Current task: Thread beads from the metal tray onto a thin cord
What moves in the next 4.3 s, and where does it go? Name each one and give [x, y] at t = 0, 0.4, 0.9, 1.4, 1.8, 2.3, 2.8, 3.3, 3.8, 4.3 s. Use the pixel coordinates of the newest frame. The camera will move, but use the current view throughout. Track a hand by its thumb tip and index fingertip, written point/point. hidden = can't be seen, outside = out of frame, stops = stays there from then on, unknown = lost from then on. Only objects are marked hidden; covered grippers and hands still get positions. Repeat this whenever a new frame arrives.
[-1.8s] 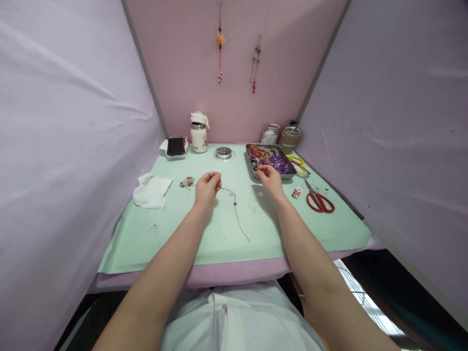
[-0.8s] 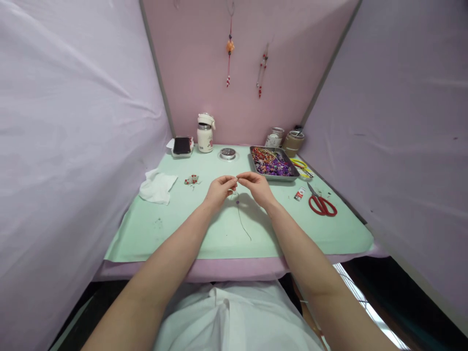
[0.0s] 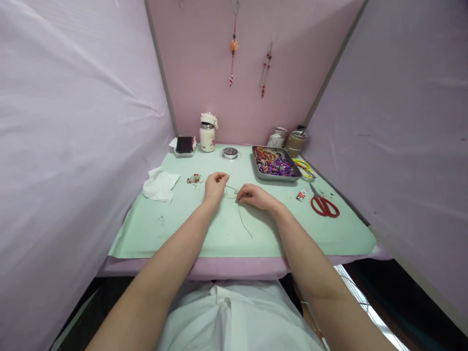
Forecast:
thin cord with purple bead: [238, 203] [235, 198] [235, 194] [243, 196] [244, 202] [242, 204] [240, 199] [237, 193] stops
left hand: [229, 176]/[228, 177] [234, 183]/[234, 184] [241, 183]/[235, 182] [245, 188]/[245, 185] [244, 197]/[245, 196] [245, 198]/[245, 195] [239, 192]/[238, 189] [233, 179]/[231, 177] [237, 181]/[234, 179] [241, 183]/[237, 181]
right hand: [241, 200]/[238, 200] [237, 189]/[234, 188] [238, 187]/[238, 180] [247, 185]/[241, 184] [244, 195]/[240, 196] [245, 192]/[244, 194] [242, 189]/[237, 185] [265, 168]/[267, 169] [242, 179]/[243, 180] [241, 183]/[241, 185]

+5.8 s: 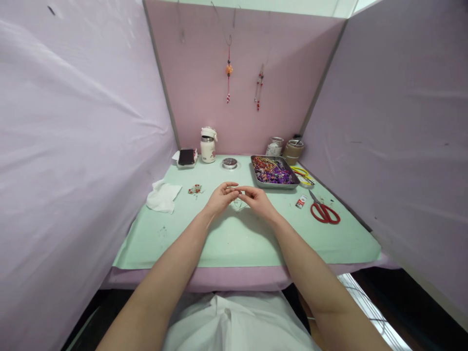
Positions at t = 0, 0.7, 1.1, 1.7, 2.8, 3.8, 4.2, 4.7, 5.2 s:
left hand: [240, 192]/[238, 185] [241, 196]/[241, 200] [238, 191]/[238, 195] stops
right hand: [239, 194]/[235, 190] [241, 195]/[239, 195] [244, 193]/[244, 187] [250, 187]/[247, 184] [243, 189]/[241, 192] stops

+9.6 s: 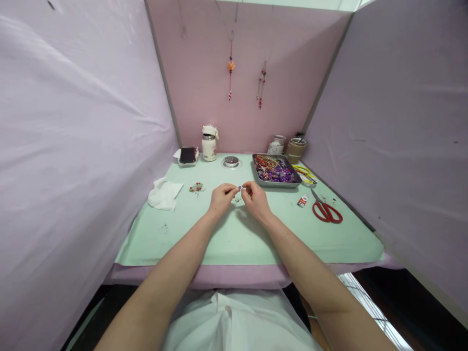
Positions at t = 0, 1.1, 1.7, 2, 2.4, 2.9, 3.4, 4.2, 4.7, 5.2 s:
right hand: [243, 189]/[243, 188] [244, 190]/[243, 192] [242, 192]/[242, 188] [266, 176]/[266, 172] [264, 196]/[262, 197] [258, 197]/[258, 199] [256, 180]/[253, 177] [248, 186]/[246, 190] stops

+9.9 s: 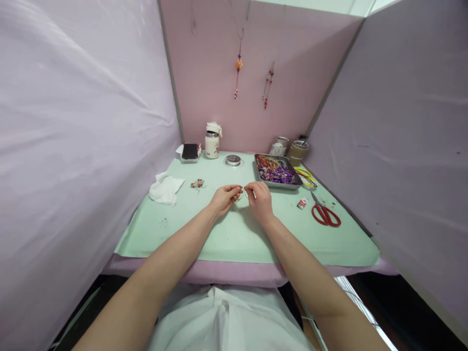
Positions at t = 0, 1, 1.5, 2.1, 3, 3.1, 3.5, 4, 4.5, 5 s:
left hand: [242, 187]/[241, 188] [243, 188]/[242, 189] [246, 189]/[244, 187] [240, 187]/[243, 187] [237, 189]/[240, 192] [237, 190]/[241, 192] [239, 190]/[242, 192] [241, 191]/[243, 193] [234, 186]/[237, 188] [228, 187]/[232, 182]
right hand: [247, 188]/[245, 191] [247, 188]/[245, 192] [248, 187]/[247, 188] [249, 187]/[248, 188] [258, 191]/[253, 191] [254, 190]/[249, 189] [245, 190]/[243, 191] [245, 191]/[241, 192] [249, 187]/[246, 188] [253, 184]/[251, 183]

